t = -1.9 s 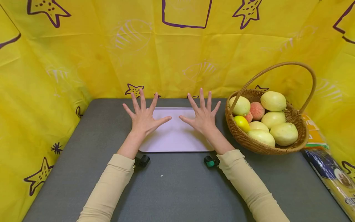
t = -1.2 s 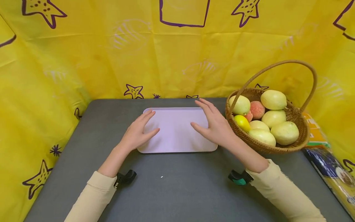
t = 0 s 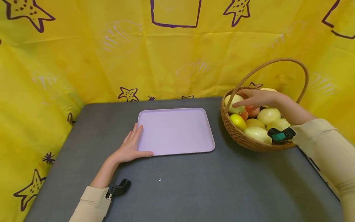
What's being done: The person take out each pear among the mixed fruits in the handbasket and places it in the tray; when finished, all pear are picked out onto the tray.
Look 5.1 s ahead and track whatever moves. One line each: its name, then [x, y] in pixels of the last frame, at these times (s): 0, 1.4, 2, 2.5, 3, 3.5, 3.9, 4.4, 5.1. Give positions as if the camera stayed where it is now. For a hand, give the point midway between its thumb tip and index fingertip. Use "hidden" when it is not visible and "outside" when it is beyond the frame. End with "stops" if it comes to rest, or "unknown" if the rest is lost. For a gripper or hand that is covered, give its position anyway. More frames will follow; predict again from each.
pale yellow pear: [235, 104] [247, 106] [241, 112] [210, 117] [185, 122] [171, 123] [164, 120] [157, 118] [150, 115]
right hand: [234, 99] [244, 104] [237, 111] [208, 115] [182, 121] [168, 122] [160, 118] [154, 115] [145, 112]

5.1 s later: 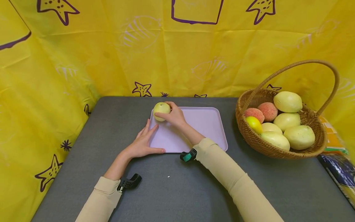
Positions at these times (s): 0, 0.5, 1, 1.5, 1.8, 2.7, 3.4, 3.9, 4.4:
right hand: [158, 108] [159, 108] [163, 110] [173, 113] [180, 120] [228, 128] [272, 99] [283, 95] [284, 99]

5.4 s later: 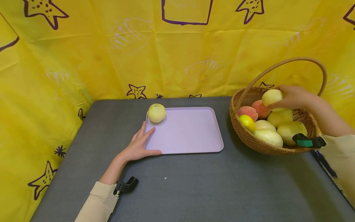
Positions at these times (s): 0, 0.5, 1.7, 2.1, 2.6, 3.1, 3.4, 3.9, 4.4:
pale yellow pear: [274, 99] [263, 105] [203, 118] [191, 116] [183, 114] [180, 114] [178, 113] [175, 111] [175, 111]
right hand: [271, 100] [258, 103] [197, 117] [188, 116] [180, 113] [177, 113] [175, 112] [172, 110] [172, 110]

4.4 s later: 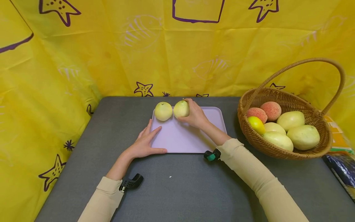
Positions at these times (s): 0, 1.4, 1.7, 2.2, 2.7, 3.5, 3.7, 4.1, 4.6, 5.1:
pale yellow pear: [278, 141] [278, 141] [278, 141] [278, 141] [278, 141] [278, 141] [278, 141] [277, 141] [279, 138] [283, 130]
right hand: [179, 109] [184, 109] [187, 110] [200, 113] [224, 121] [271, 132] [273, 136] [277, 141] [278, 139] [282, 128]

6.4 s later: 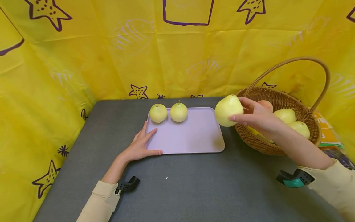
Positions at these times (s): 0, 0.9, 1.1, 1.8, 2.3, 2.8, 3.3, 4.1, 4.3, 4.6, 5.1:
pale yellow pear: [229, 111] [204, 116] [203, 115] [201, 112] stops
right hand: [229, 108] [204, 114] [203, 112] [200, 109] [199, 110] [200, 110] [202, 110] [206, 121] [210, 123] [218, 121] [243, 112]

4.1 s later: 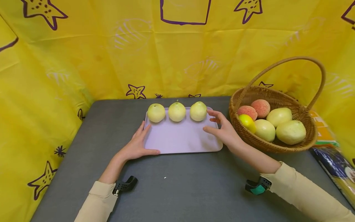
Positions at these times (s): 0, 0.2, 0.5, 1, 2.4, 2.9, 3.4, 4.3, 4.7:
large pale yellow pear: [291, 132] [291, 132] [291, 132] [291, 132] [291, 132] [290, 130] [279, 121] [251, 112] [232, 118]
right hand: [204, 120] [208, 122] [216, 120] [240, 111] [288, 128] [287, 127] [276, 119] [249, 109] [229, 115]

